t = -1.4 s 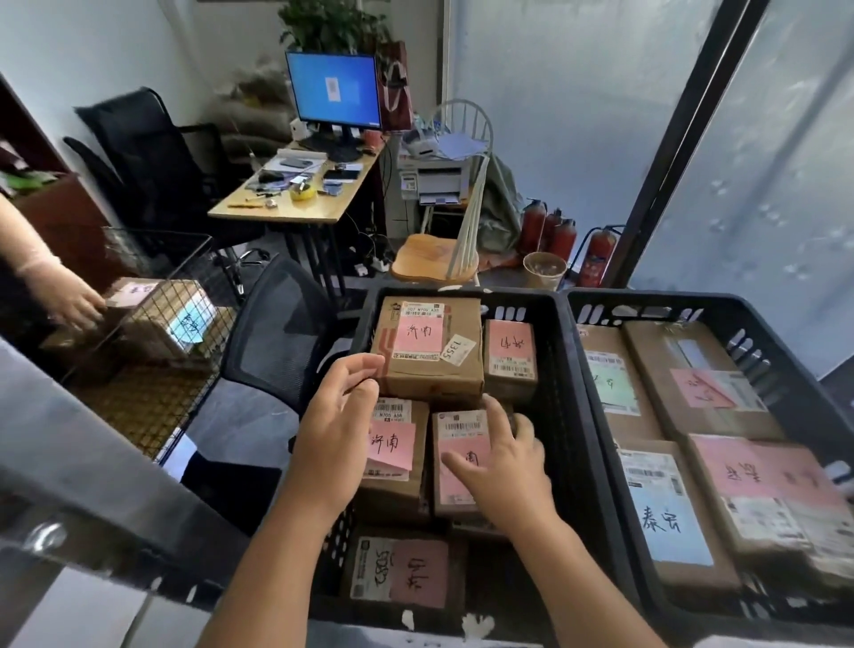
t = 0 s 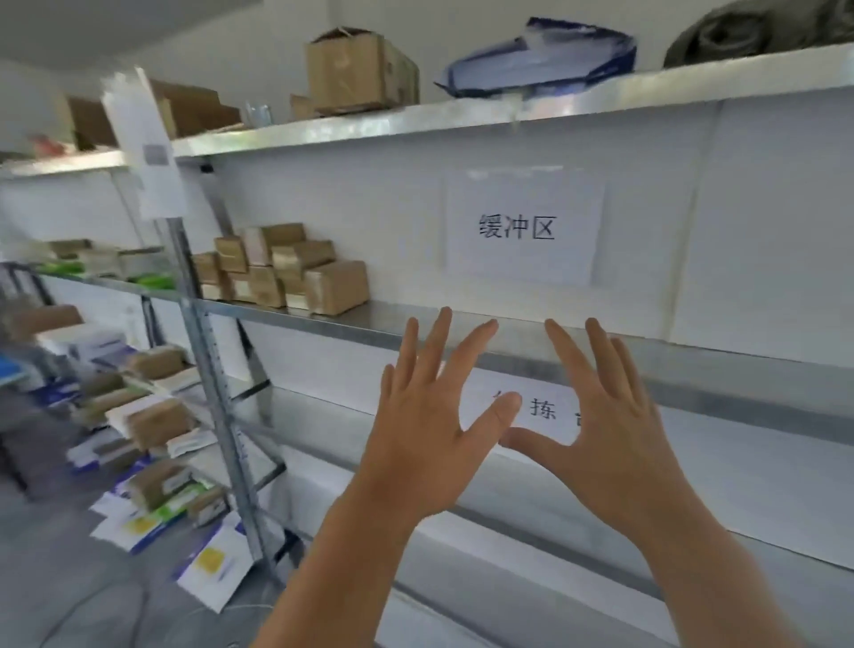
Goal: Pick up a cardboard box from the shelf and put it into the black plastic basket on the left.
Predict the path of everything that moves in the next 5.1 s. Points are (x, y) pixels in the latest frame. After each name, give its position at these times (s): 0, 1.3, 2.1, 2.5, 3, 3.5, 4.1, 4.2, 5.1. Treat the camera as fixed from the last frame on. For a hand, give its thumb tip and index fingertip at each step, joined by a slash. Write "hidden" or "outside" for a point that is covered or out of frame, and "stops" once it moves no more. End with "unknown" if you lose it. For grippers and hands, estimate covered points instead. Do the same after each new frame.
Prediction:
small taped cardboard box with pink note: (336, 287) (292, 259) (318, 262) (418, 287) (746, 430) outside hidden hidden hidden
left hand: (519, 396)/(494, 316) (297, 272)/(299, 257) (319, 261)/(331, 262) (427, 296)/(448, 316) (759, 421)/(752, 417) outside unknown
right hand: (499, 432)/(561, 312) (295, 277)/(331, 262) (362, 302)/(363, 269) (468, 311)/(470, 319) outside outside unknown

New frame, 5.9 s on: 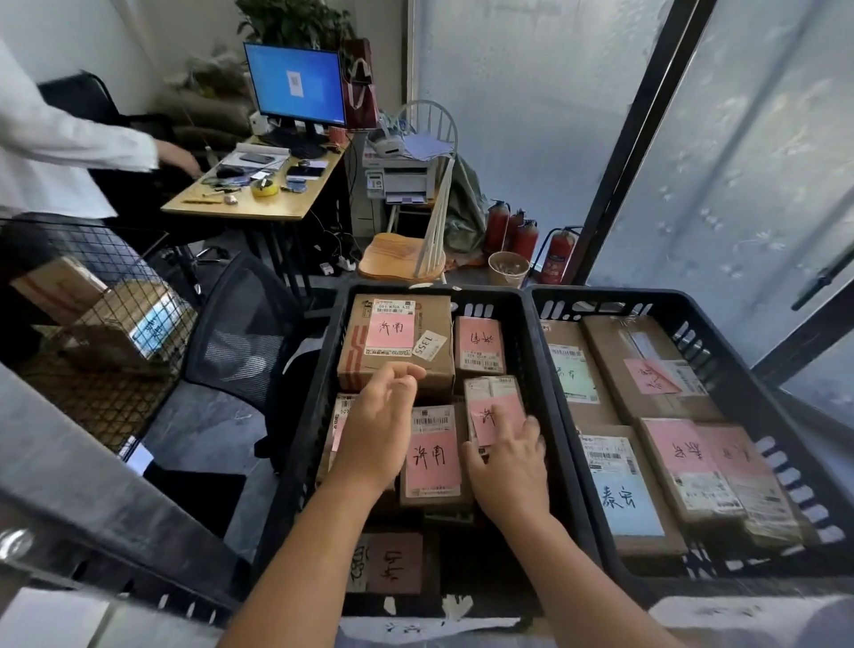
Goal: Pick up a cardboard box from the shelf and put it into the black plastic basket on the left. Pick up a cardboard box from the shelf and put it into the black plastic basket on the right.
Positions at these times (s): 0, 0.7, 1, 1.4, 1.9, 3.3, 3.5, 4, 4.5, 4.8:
small taped cardboard box with pink note: (495, 412) (502, 412) (509, 428) stops
left hand: (407, 375)/(427, 378) (446, 480)/(459, 418) (463, 449)/(441, 395) (461, 434)/(394, 363) unknown
right hand: (466, 439)/(500, 400) (480, 451)/(503, 405) (457, 440)/(482, 378) (467, 440)/(456, 335) unknown

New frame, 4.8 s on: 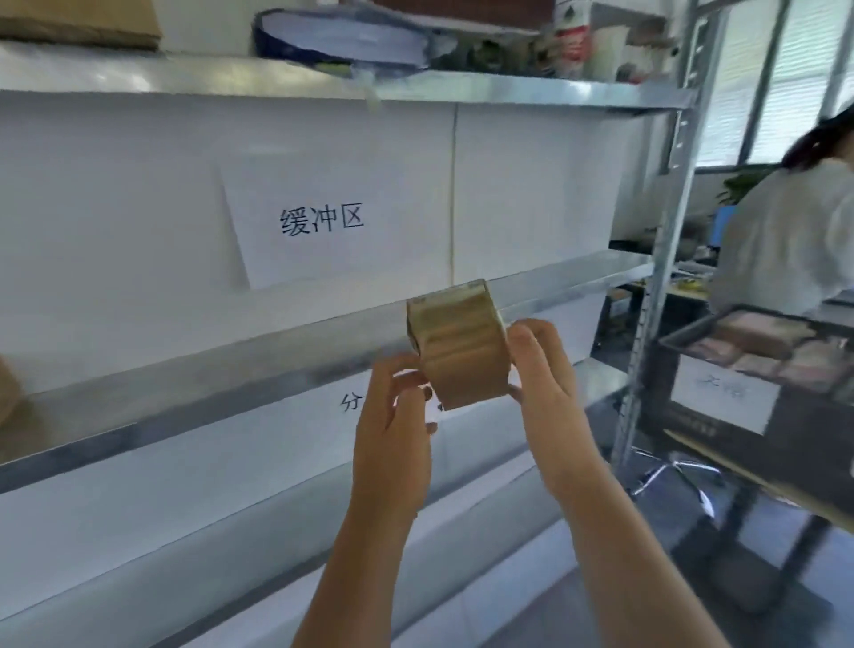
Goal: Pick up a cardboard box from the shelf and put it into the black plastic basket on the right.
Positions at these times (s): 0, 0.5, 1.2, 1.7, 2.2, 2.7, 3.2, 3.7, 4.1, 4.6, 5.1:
small cardboard box with pink note and black characters on white label: (459, 345) (768, 373) (817, 324) outside outside outside outside outside outside outside hidden
left hand: (408, 382)/(430, 363) (724, 382)/(724, 359) (771, 351)/(785, 329) (842, 353)/outside outside (841, 316)/outside (843, 309)/outside outside outside (791, 295)/(783, 268) (613, 425)/(586, 376)
right hand: (518, 331)/(496, 341) (810, 404)/(805, 349) (846, 342)/(847, 321) outside outside outside outside outside outside (817, 292)/(808, 257) (628, 403)/(590, 345)

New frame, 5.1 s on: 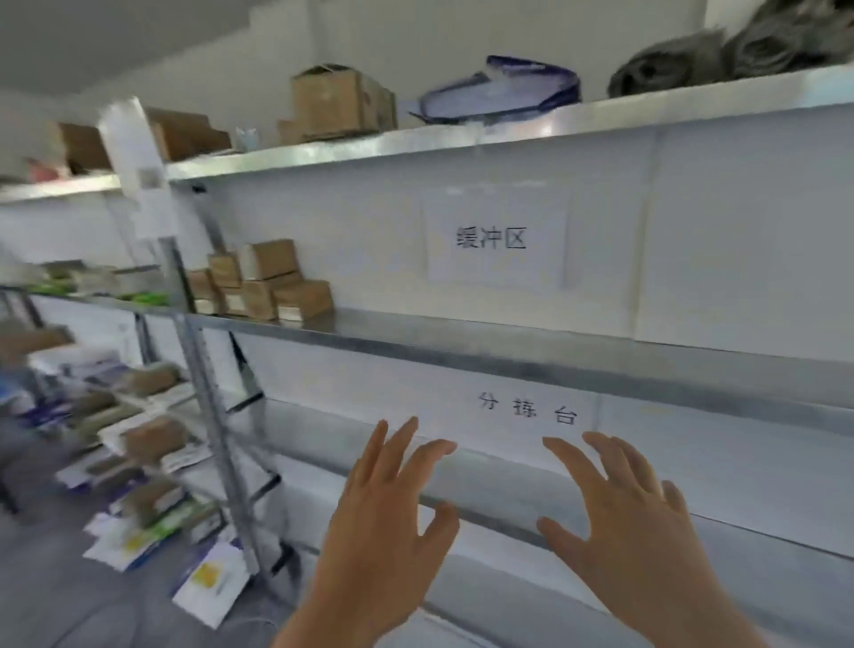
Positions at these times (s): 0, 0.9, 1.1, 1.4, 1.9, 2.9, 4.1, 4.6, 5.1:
flat cardboard box with large pink note and white end label: (304, 301) (304, 301) (304, 301) (304, 301) (307, 300) (399, 291) outside hidden hidden
left hand: (446, 490)/(453, 431) (261, 325)/(263, 302) (269, 304)/(274, 287) (274, 300)/(276, 283) (280, 287)/(276, 271) (345, 246)/(373, 274) outside unknown
right hand: (529, 510)/(547, 428) (287, 309)/(297, 287) (285, 300)/(292, 278) (285, 296)/(295, 282) (294, 284)/(296, 287) (390, 258)/(393, 289) unknown

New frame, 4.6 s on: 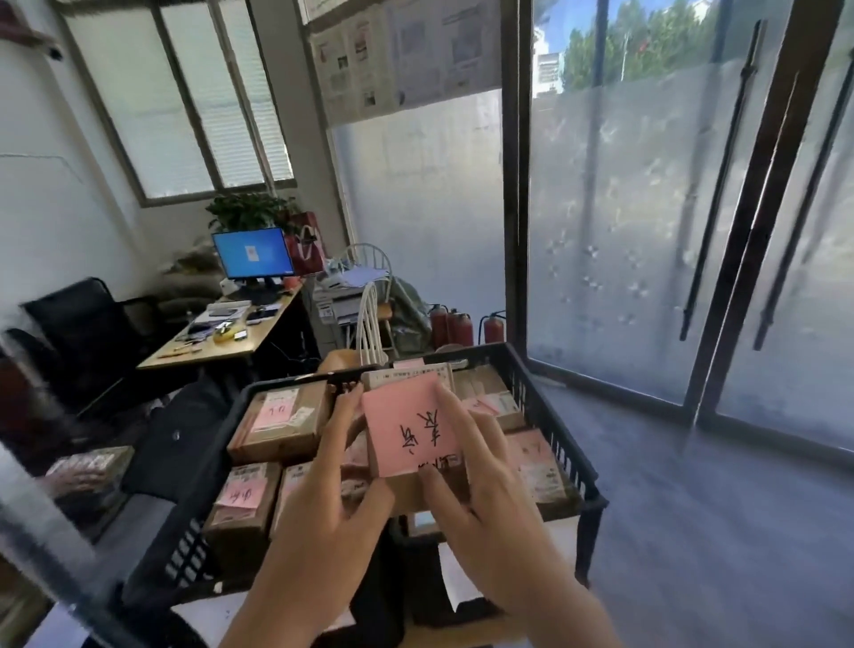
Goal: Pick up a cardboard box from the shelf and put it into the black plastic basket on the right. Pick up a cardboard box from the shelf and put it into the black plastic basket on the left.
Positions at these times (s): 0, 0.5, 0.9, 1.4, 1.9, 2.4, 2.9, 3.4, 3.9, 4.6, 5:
flat cardboard box with large pink note and white end label: (414, 434) (473, 347) (450, 354) (441, 365) (446, 370) stops
left hand: (397, 464)/(360, 381) (443, 362)/(453, 319) (400, 342)/(401, 308) (385, 339)/(385, 312) (392, 314)/(389, 281) (310, 393)/(275, 340) unknown
right hand: (422, 470)/(439, 385) (453, 376)/(478, 318) (431, 367)/(450, 333) (420, 373)/(439, 345) (418, 340)/(428, 299) (334, 383)/(312, 310) unknown

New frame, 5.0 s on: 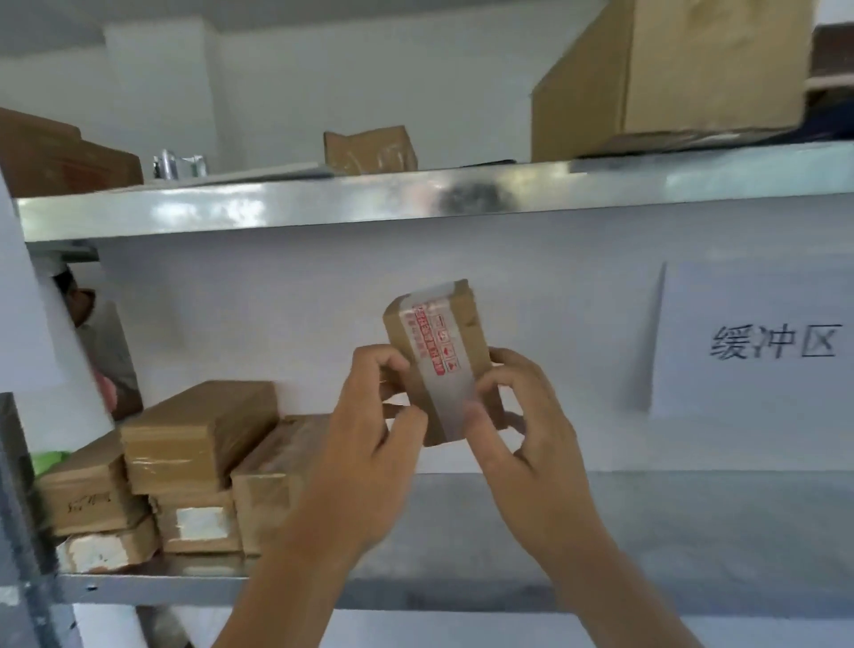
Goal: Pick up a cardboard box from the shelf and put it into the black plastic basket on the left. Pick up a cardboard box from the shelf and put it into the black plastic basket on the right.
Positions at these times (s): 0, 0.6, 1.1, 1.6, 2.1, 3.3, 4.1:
cardboard box with white tape and pink note: (443, 362) outside hidden hidden hidden hidden hidden
left hand: (413, 394)/(420, 374) outside unknown

